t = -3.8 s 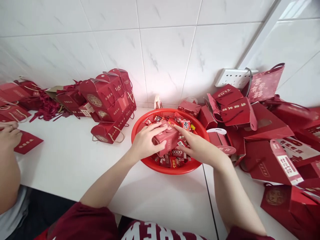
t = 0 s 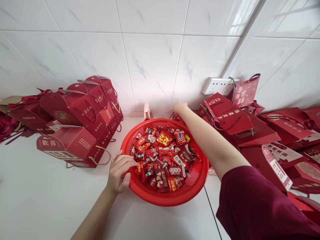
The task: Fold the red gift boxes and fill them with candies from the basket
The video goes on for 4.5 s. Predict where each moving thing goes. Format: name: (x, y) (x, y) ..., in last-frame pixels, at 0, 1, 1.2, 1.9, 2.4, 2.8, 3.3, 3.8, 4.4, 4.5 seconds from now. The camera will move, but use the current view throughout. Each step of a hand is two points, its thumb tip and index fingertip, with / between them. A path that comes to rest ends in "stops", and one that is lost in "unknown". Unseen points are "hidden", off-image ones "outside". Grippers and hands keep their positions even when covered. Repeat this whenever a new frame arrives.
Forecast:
red gift box with white interior and dark cord: (178, 117) (174, 111) (171, 140) (173, 145) (172, 145) (169, 149) (166, 154) (165, 157) (164, 155) (160, 144)
left hand: (129, 172)/(138, 166) (129, 162)/(135, 159) (146, 155)/(140, 135) (154, 155)/(150, 123) (154, 152)/(165, 134) (162, 161)/(172, 154) (155, 149)/(140, 155) (150, 152)/(141, 167) (148, 150)/(142, 163) (143, 146)/(136, 159)
right hand: (171, 113)/(173, 110) (196, 117)/(192, 117) (192, 141)/(186, 141) (194, 144)/(201, 133) (181, 140)/(190, 149) (183, 143)/(185, 157) (181, 146)/(193, 161) (175, 151)/(169, 152) (172, 151)/(162, 146) (165, 162)/(158, 154)

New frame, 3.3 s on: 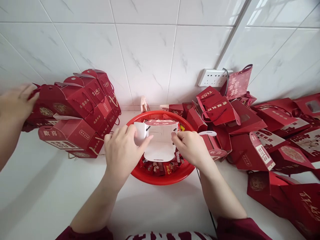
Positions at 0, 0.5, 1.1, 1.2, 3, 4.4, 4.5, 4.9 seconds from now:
red gift box with white interior and dark cord: (159, 140) (158, 143) (158, 141) (153, 131) (150, 131) (193, 115) (192, 115) (165, 122)
round red plastic basket of candies: (160, 149) (160, 149) (160, 149) (160, 149) (160, 149) (159, 152) (158, 156) (156, 167)
left hand: (150, 137)/(135, 142) (145, 140)/(137, 153) (143, 138)/(137, 149) (138, 134)/(132, 146) outside (152, 190)/(159, 185) (151, 200)/(158, 193) (134, 161)/(135, 143)
right hand: (173, 133)/(184, 146) (167, 137)/(162, 138) (164, 137)/(155, 132) (158, 146)/(151, 139) (156, 146)/(155, 147) (192, 135)/(185, 134) (192, 136)/(186, 134) (178, 138)/(168, 140)

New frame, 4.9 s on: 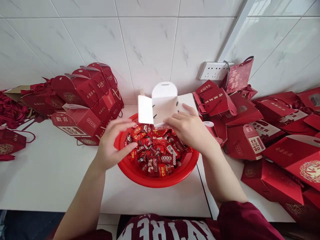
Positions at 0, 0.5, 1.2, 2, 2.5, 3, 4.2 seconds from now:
red gift box with white interior and dark cord: (163, 109) (146, 120) (138, 124) (140, 126) (141, 125) (143, 125) (139, 118)
pinkish-red gift box with rounded tabs: (213, 133) (213, 133) (213, 133) (207, 134) (187, 79) (151, 99) (151, 99)
dark red gift box with gold lettering: (214, 99) (214, 99) (212, 98) (201, 100) stops
left hand: (135, 141)/(136, 125) (145, 137)/(136, 106) (134, 137)/(122, 110) (136, 138)/(126, 112) (140, 136)/(128, 111) (138, 131)/(129, 106) (137, 131)/(132, 121)
right hand: (175, 122)/(166, 125) (151, 129)/(148, 133) (225, 102)/(239, 100) (215, 138)/(209, 137) (216, 78)/(210, 74) (184, 123)/(178, 123) (183, 121)/(177, 115)

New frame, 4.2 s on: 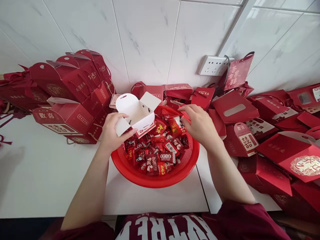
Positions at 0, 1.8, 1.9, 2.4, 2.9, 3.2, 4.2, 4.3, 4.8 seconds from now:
red gift box with white interior and dark cord: (137, 115) (131, 114) (132, 113) (130, 113) (139, 116) (163, 141) (161, 140) (155, 133) (128, 111)
red snack packet with black character on white: hidden (152, 138) (158, 129) (167, 110) (178, 106) (174, 113) (155, 148) (132, 121) (132, 121)
left hand: (135, 129)/(129, 118) (129, 125)/(122, 114) (130, 126)/(123, 114) (126, 121)/(120, 114) (135, 133)/(129, 119) (148, 162)/(153, 142) (152, 161)/(153, 140) (148, 151)/(148, 133) (131, 127)/(121, 114)
right hand: (184, 118)/(177, 112) (154, 139)/(153, 144) (158, 133)/(154, 132) (169, 112)/(170, 108) (181, 109)/(187, 106) (183, 120)/(187, 109) (162, 142)/(159, 144) (155, 136)/(154, 139) (143, 161)/(152, 152)

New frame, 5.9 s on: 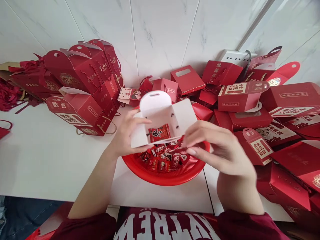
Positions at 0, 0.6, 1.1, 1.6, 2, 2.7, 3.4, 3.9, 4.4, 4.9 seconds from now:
red gift box with white interior and dark cord: (161, 122) (168, 136) (167, 135) (147, 109) (148, 111) (145, 110) (149, 110) stops
dark red candy packet with cream markings: (178, 149) (165, 141) (161, 138) (155, 127) (147, 113) stops
left hand: (150, 143)/(149, 123) (157, 155)/(163, 121) (156, 155)/(163, 122) (144, 127)/(138, 107) (146, 128)/(142, 110) (143, 125)/(138, 108) (146, 129)/(140, 109) stops
right hand: (187, 150)/(186, 150) (167, 133)/(164, 137) (168, 136)/(160, 140) (199, 111)/(187, 113) (180, 124)/(185, 124) (178, 158)/(167, 157) (183, 128)/(182, 121) (188, 125)/(185, 117) (197, 123)/(191, 120) (194, 121)/(197, 119)

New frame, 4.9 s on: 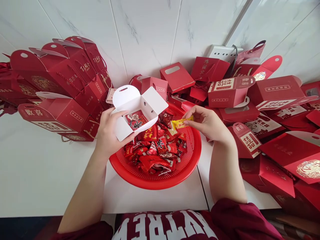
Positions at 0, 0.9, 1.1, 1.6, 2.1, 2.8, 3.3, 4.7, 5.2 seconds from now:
red gift box with white interior and dark cord: (137, 113) (131, 111) (131, 110) (125, 109) (124, 107) (128, 110) (148, 130) (148, 136) (145, 138)
yellow wrapped candy: (181, 123) hidden hidden (173, 133) (173, 133) (173, 133) hidden hidden hidden
small red wrapped candy: hidden hidden hidden hidden hidden (163, 127) (174, 132) (155, 136) hidden
left hand: (134, 132)/(127, 112) (130, 127)/(122, 112) (130, 127)/(122, 111) (126, 124)/(115, 109) (125, 125)/(113, 109) (128, 126)/(115, 110) (142, 150)/(139, 128) (131, 145)/(101, 111) (128, 146)/(137, 123)
right hand: (184, 122)/(187, 120) (162, 129)/(159, 124) (163, 127)/(160, 124) (181, 115)/(170, 118) (158, 118)/(153, 117) (164, 128)/(161, 124) (177, 138)/(172, 129) (184, 146)/(178, 113) (160, 163)/(154, 137)

